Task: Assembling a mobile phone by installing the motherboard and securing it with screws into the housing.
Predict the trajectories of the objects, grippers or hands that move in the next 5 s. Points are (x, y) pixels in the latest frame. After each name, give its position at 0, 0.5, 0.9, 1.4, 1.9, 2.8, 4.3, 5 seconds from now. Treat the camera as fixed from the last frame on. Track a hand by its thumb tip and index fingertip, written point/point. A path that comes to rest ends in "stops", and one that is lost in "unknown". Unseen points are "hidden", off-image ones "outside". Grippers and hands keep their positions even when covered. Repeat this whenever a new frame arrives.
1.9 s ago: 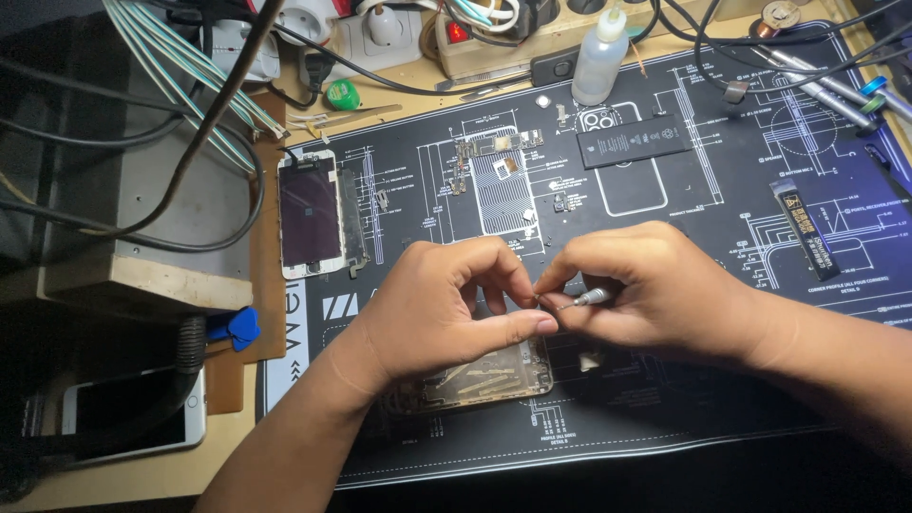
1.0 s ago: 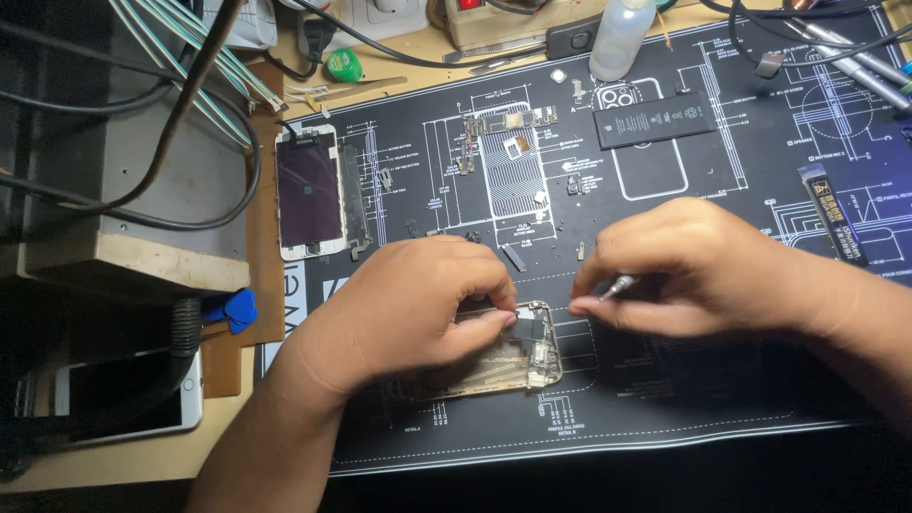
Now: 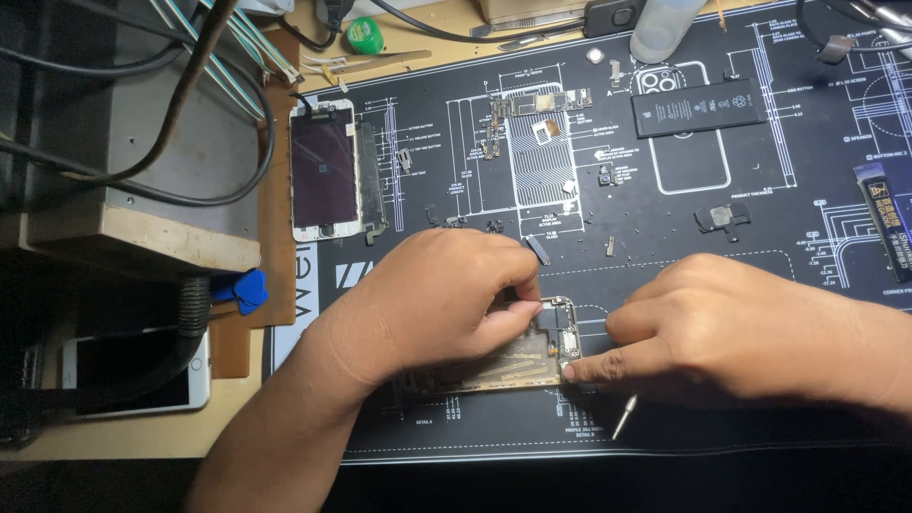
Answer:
silver precision screwdriver with red cap: (634, 398) (627, 403) (631, 390) (645, 354) (648, 379) (635, 396) (646, 403) (634, 401)
left hand: (525, 306)/(514, 312) (527, 306)/(517, 310) (522, 309)/(511, 310) (529, 312)/(536, 307) (532, 304)/(509, 305) (530, 321)/(528, 295) (562, 349)/(572, 317) (580, 324)/(578, 315)
right hand: (633, 345)/(559, 370) (632, 359)/(554, 374) (637, 348)/(563, 365) (626, 342)/(591, 332) (637, 353)/(584, 353) (645, 348)/(583, 357) (634, 354)/(583, 364) (635, 353)/(594, 360)

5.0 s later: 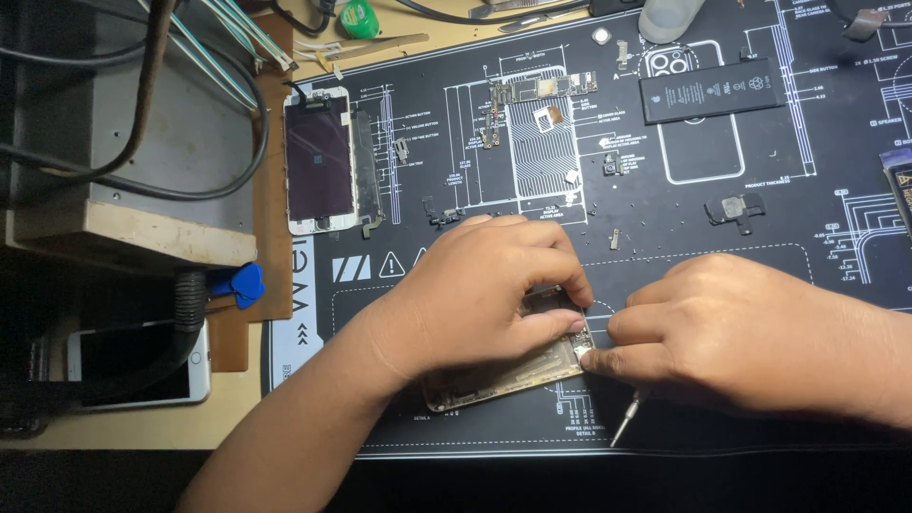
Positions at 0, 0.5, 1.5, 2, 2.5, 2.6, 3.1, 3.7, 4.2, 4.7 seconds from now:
silver precision screwdriver with red cap: (637, 399) (822, 147) (769, 214) (723, 222) (720, 173) (724, 166) (843, 157) outside (730, 151) (682, 199)
gold phone housing: (504, 351) (508, 358) (517, 353) (524, 351) (524, 351) (525, 350) (522, 351) (510, 350) stops
left hand: (581, 321)/(579, 312) (585, 325)/(591, 313) (591, 334)/(593, 310) (599, 334)/(595, 318) (594, 333)/(577, 324) (595, 333)/(577, 324) (541, 340)/(510, 314) (489, 411)/(494, 320) (482, 377)/(491, 318) (483, 374)/(494, 313)
right hand: (639, 350)/(596, 357) (791, 158)/(774, 150) (765, 233)/(783, 235) (750, 229)/(746, 223) (756, 184)/(718, 161) (757, 170)/(718, 146) (781, 182)/(750, 176) outside/(869, 46) (696, 182)/(819, 62) (652, 223)/(722, 163)

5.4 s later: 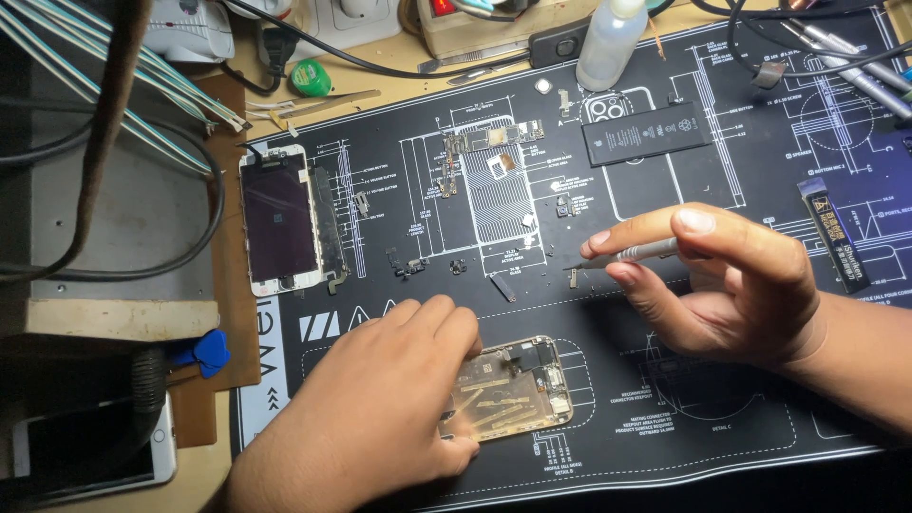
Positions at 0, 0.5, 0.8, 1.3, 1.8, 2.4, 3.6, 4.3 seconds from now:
silver precision screwdriver with red cap: (644, 251) (767, 216) (843, 189) (810, 203) (807, 217) (651, 260) (611, 219) (611, 220)
left hand: (458, 425)/(456, 371) (455, 426)/(457, 373) (460, 425)/(457, 374) (460, 429)/(459, 371) (442, 290)/(439, 285) (447, 309)/(436, 319) (435, 322)/(417, 334) (436, 322)/(416, 334)
right hand: (621, 267)/(689, 221) (733, 225)/(884, 177) (799, 190)/outside (764, 203)/outside (764, 222)/outside (627, 284)/(676, 237) (609, 234)/(618, 138) (610, 233)/(618, 139)

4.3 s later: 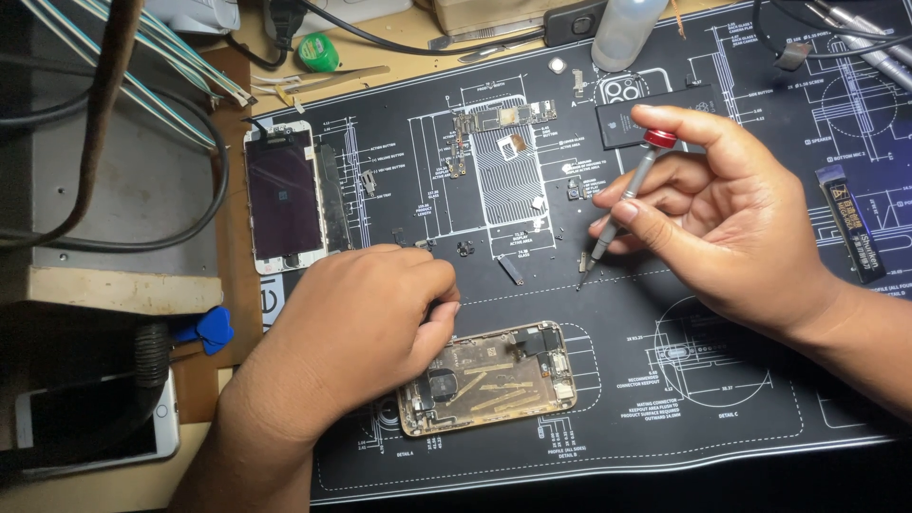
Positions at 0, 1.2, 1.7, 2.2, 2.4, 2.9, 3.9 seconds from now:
silver precision screwdriver with red cap: (624, 202) (658, 401) (641, 408) (635, 418) (627, 421) (619, 421) (614, 418)
left hand: (442, 304)/(421, 316) (550, 395)/(546, 350) (549, 382)/(554, 326) (556, 392)/(555, 331) (555, 394)/(556, 331) (554, 390)/(550, 333) (552, 387)/(549, 333)
right hand: (623, 215)/(635, 119) (655, 402)/(687, 402) (654, 422)/(607, 398) (661, 437)/(593, 414) (646, 441)/(583, 417) (639, 440)/(577, 413) (632, 439)/(576, 412)

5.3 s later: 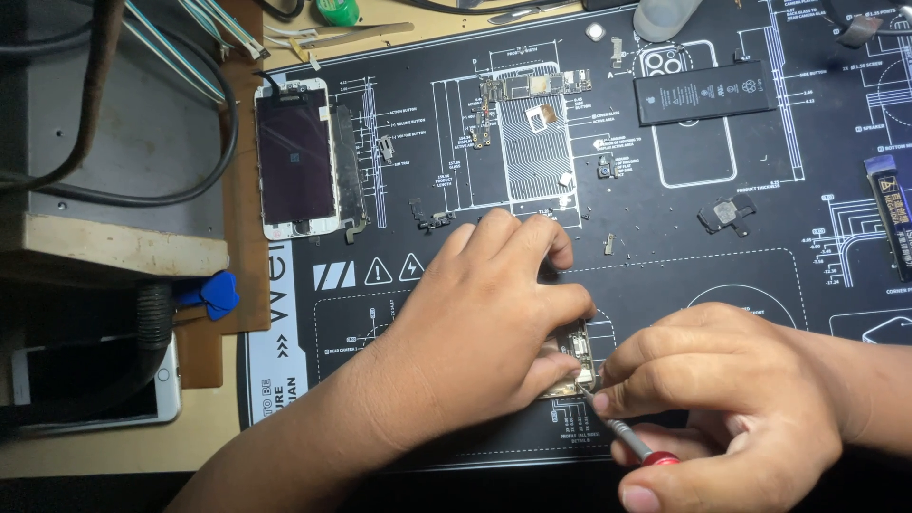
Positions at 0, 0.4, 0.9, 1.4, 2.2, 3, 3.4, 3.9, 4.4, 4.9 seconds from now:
silver precision screwdriver with red cap: (624, 432) (624, 431) (616, 443) (775, 306) (653, 214) (660, 191) (661, 192) (662, 191) (664, 193) (689, 290)
left hand: (575, 371)/(573, 318) (577, 371)/(568, 318) (571, 367)/(565, 320) (532, 312)/(548, 269) (468, 287)/(457, 298) stops
right hand: (618, 480)/(617, 413) (615, 467)/(610, 410) (614, 471)/(580, 414) (741, 312)/(852, 291) (647, 236)/(694, 175) (648, 200)/(710, 104) (657, 200)/(716, 108) (663, 200)/(714, 113) (669, 201)/(716, 115) (687, 312)/(761, 233)

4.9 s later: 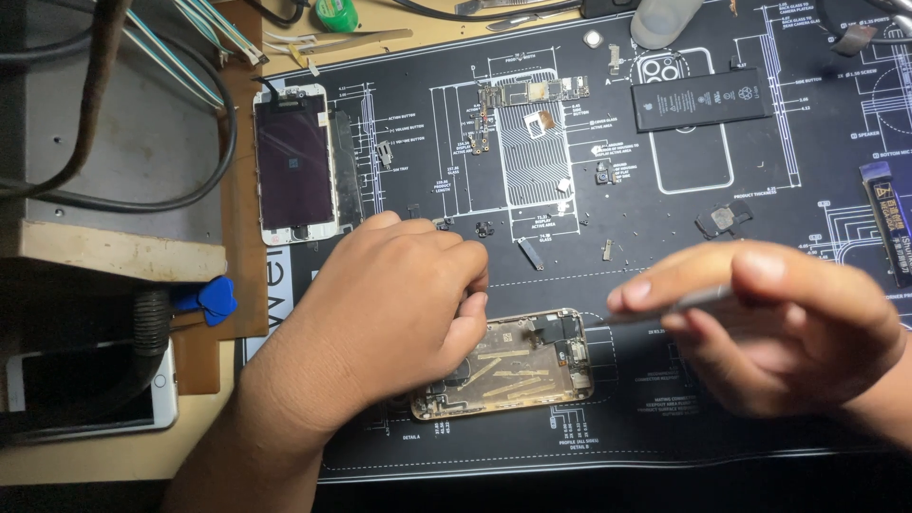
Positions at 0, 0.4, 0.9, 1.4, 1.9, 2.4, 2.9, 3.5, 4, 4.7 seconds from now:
silver precision screwdriver with red cap: (687, 301) (648, 399) (644, 393) (622, 419) (614, 418) (618, 417) (616, 408) (616, 417) (744, 396) (693, 364)
left hand: (471, 296)/(455, 302) (491, 306)/(459, 313) (492, 310)/(466, 311) (496, 312)/(467, 323) (492, 316)/(472, 327) (490, 316)/(469, 327) (521, 336)/(531, 331) (506, 326)/(507, 345) (550, 339)/(567, 308) (529, 409)/(523, 321)
right hand: (684, 322)/(758, 246) (693, 426)/(664, 407) (684, 419)/(660, 403) (637, 485)/(599, 406) (616, 462)/(575, 391) (622, 460)/(622, 418) (623, 447)/(609, 387) (625, 465)/(592, 388) (734, 446)/(664, 364) (631, 346)/(626, 301)

